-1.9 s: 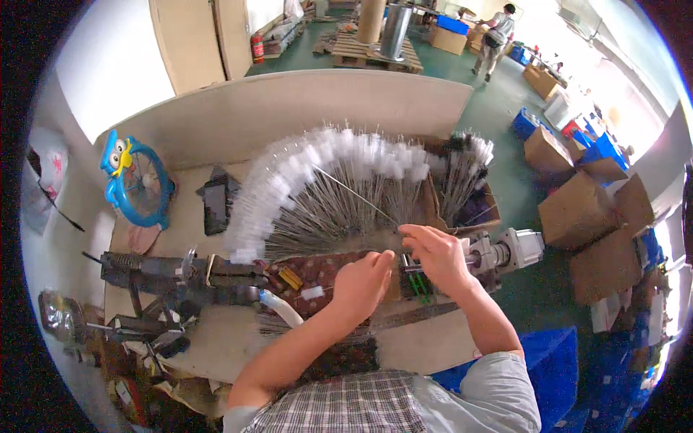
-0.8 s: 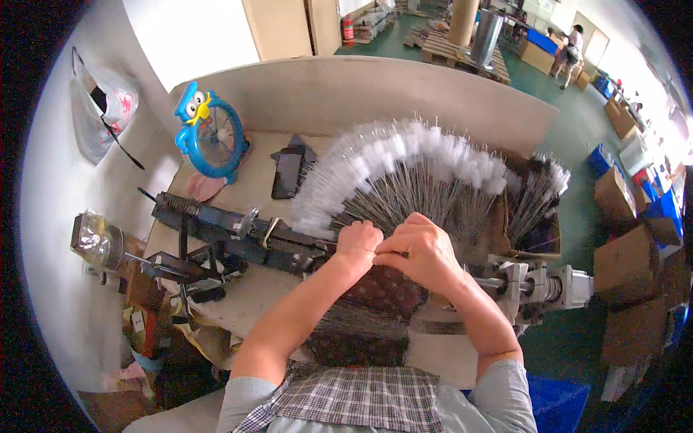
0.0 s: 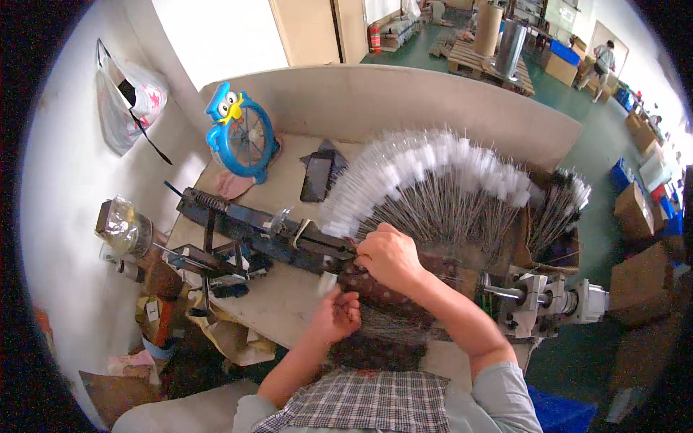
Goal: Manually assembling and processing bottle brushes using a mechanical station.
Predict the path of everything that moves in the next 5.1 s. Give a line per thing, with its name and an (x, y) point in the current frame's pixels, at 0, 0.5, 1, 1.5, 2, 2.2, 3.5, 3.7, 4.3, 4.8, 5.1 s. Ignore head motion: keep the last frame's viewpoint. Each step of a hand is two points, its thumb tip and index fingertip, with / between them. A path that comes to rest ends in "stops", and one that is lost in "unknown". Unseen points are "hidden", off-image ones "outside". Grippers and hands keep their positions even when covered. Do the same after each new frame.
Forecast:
small yellow comb tool: (374, 260) (374, 260) (374, 260) (377, 272) (378, 269) (380, 272) (421, 278) (408, 267) (378, 262) (371, 257) (370, 256)
white-handled clamp lever: (327, 283) (359, 285) (356, 275) (352, 284) (352, 284) (352, 284) (352, 284) (352, 284) hidden hidden hidden
tuft of white bristles: hidden hidden hidden hidden hidden hidden (409, 265) (379, 258) stops
left hand: (335, 287)/(351, 297) (367, 283)/(361, 291) (377, 290)/(366, 285) (215, 307)/(215, 308) (253, 306)/(253, 303) (255, 287)/(265, 286) (404, 269)/(408, 272) (379, 264)/(384, 268) (359, 257)/(386, 262) (367, 262)/(374, 261) (376, 264)/(377, 264)
right hand: (360, 260)/(365, 257) (367, 260)/(371, 255) (381, 268)/(381, 249) (383, 277)/(384, 267) (389, 277)/(392, 264) (392, 276)/(393, 265) (431, 279)/(428, 269) (418, 269)/(419, 260) (388, 261)/(390, 253) (383, 269)/(381, 252) (392, 270)/(389, 257)

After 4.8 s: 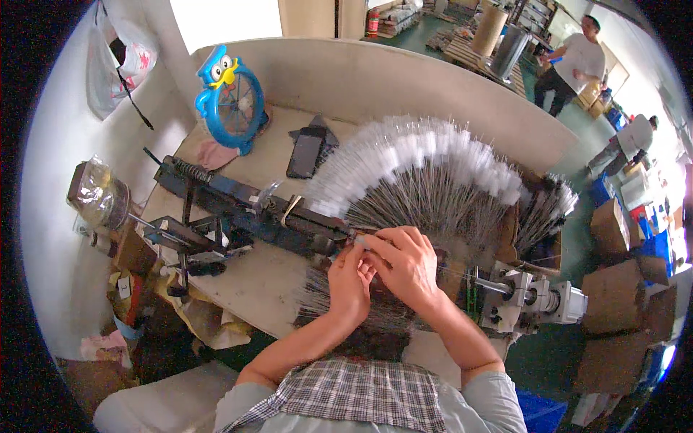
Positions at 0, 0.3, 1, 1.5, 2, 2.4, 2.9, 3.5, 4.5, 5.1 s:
small yellow comb tool: (366, 242) (365, 240) (366, 242) (365, 239) (367, 242) (370, 243) (369, 242) (377, 244) (369, 259) (369, 259)
tuft of white bristles: (360, 241) (362, 242) (361, 243) (363, 242) (361, 242) (364, 243) (366, 245) (369, 242) (374, 247) (374, 247)
left hand: (354, 246)/(361, 245) (364, 249)/(364, 249) (353, 247)/(363, 245) (344, 245)/(358, 243) (356, 245)/(363, 244) (364, 249)/(365, 243) (348, 245)/(360, 244) (353, 240)/(365, 238) (228, 274)/(232, 283) (288, 279)/(297, 283)
right hand: (373, 255)/(372, 237) (381, 257)/(379, 243) (378, 259)/(377, 241) (366, 251)/(367, 230) (374, 256)/(371, 240) (381, 259)/(381, 244) (369, 259)/(375, 235) (403, 263)/(407, 248) (389, 305)/(389, 301) (398, 313)/(399, 306)

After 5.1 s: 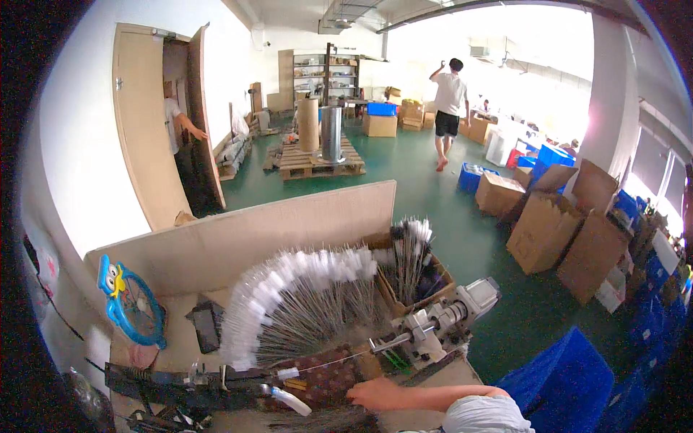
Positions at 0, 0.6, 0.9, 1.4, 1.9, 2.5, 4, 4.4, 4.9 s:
white-handled clamp lever: (290, 402) (234, 401) (232, 400) (232, 400) (232, 400) (232, 400) (280, 402) (274, 397) (278, 403)
wire brush stem: (327, 363) (344, 366) (353, 367) (309, 375) hidden hidden hidden hidden hidden
wire brush stem: hidden hidden hidden hidden (332, 401) (322, 347) (272, 370) (308, 368) (308, 368)
left hand: (254, 427)/(263, 427) (222, 403)/(241, 406) (334, 390)/(331, 380) (347, 343)/(348, 339) (313, 370)/(315, 363) (296, 415)/(294, 407) (289, 392)/(291, 396) (301, 399)/(293, 401) (202, 430)/(212, 431)
right hand: (357, 403)/(353, 398) (352, 407)/(351, 404) (361, 402)/(357, 400) (370, 408)/(358, 404) (373, 397)/(364, 390) (361, 350)/(360, 344) (286, 375)/(282, 373) (302, 384)/(290, 377) (305, 395)/(297, 381)

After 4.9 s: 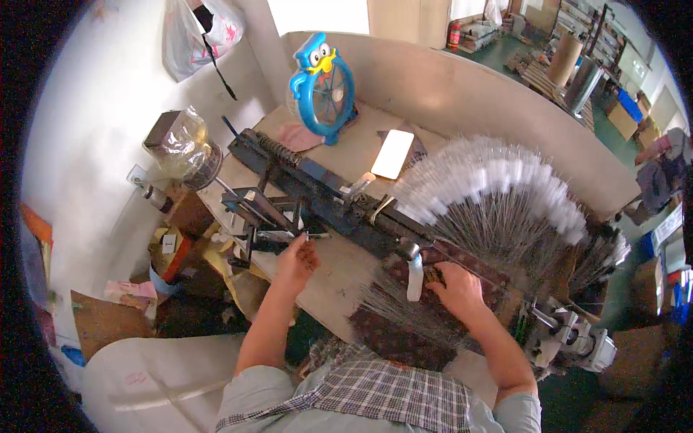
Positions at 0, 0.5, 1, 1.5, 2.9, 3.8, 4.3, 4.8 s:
small yellow comb tool: (433, 276) (481, 271) (485, 283) (451, 249) (444, 247) (445, 248) (446, 249) (447, 255)
tuft of white bristles: (304, 235) (395, 269) (462, 272) (433, 249) (433, 250) (437, 252) (437, 250) (436, 257)
left hand: (301, 236)/(309, 243) (391, 271)/(392, 274) (465, 277)/(468, 278) (436, 255)/(439, 261) (435, 255)/(438, 256) (429, 253)/(437, 256) (438, 257)/(440, 253) (409, 246)/(436, 248)
right hand: (431, 284)/(438, 266) (486, 281)/(489, 267) (490, 291)/(490, 277) (454, 254)/(456, 246) (450, 269)/(451, 251) (449, 268)/(455, 251) (451, 269)/(459, 256) (463, 280)/(466, 272)

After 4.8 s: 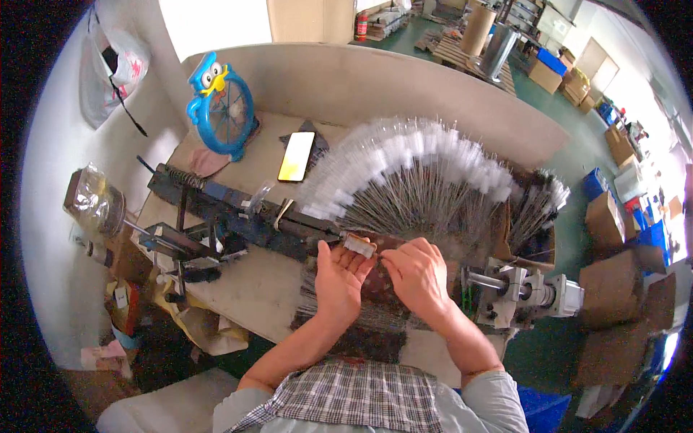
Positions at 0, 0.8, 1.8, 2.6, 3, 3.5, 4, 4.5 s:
small yellow comb tool: (363, 242) (363, 256) (363, 256) (363, 256) (363, 256) (363, 256) (363, 256) (355, 264)
white-handled clamp lever: (340, 271) (340, 271) (308, 247) (341, 265) (341, 265) (326, 267) (344, 267) (332, 264)
wire brush stem: (421, 261) (421, 261) (421, 261) (391, 223) hidden hidden hidden hidden
wire brush stem: hidden hidden (384, 306) (428, 211) (394, 251) (345, 238) (399, 252) (399, 252)
tuft of white bristles: (360, 246) (356, 242) (356, 242) (366, 214) hidden hidden hidden hidden
left hand: (323, 242)/(353, 238) (169, 285)/(178, 286) (288, 230)/(308, 243) (442, 251)/(446, 242) (383, 292)/(382, 281) (314, 246)/(330, 267) (352, 266)/(348, 265) (258, 260)/(263, 263)
right hand: (388, 263)/(388, 254) (395, 313)/(396, 305) (431, 317)/(428, 310) (467, 256)/(466, 249) (375, 260)/(374, 254) (345, 241)/(348, 236) (375, 264)/(370, 252) (357, 275)/(359, 264)

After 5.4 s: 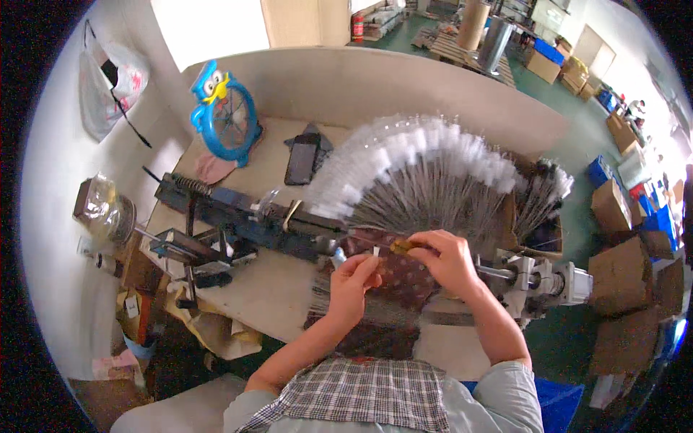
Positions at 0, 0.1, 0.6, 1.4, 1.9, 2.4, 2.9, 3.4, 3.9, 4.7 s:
small yellow comb tool: (402, 247) (405, 248) (377, 234) (365, 236) (365, 235) (367, 236) (370, 237) (372, 235) (369, 242) (367, 254)
black bristle dispenser lever: (191, 291) (191, 291) (191, 291) (191, 291) (191, 291) (191, 291) (191, 291) (191, 291) (191, 291) (176, 282)
tuft of white bristles: (376, 251) (386, 247) (355, 238) (359, 238) (361, 239) (364, 239) (365, 240) (369, 239) (363, 243) (370, 243)
left hand: (372, 262)/(376, 262) (381, 255)/(385, 255) (358, 245)/(363, 248) (340, 238)/(355, 237) (364, 245)/(365, 241) (353, 245)/(361, 246) (357, 244)/(362, 242) (365, 245)/(369, 241) (325, 243)/(357, 239) (168, 285)/(178, 284)
right hand: (414, 252)/(415, 240) (419, 254)/(420, 243) (393, 236)/(397, 231) (362, 250)/(368, 230) (385, 254)/(383, 241) (375, 253)/(371, 235) (380, 255)/(377, 239) (382, 253)/(385, 233) (399, 264)/(400, 255) (422, 310)/(424, 307)

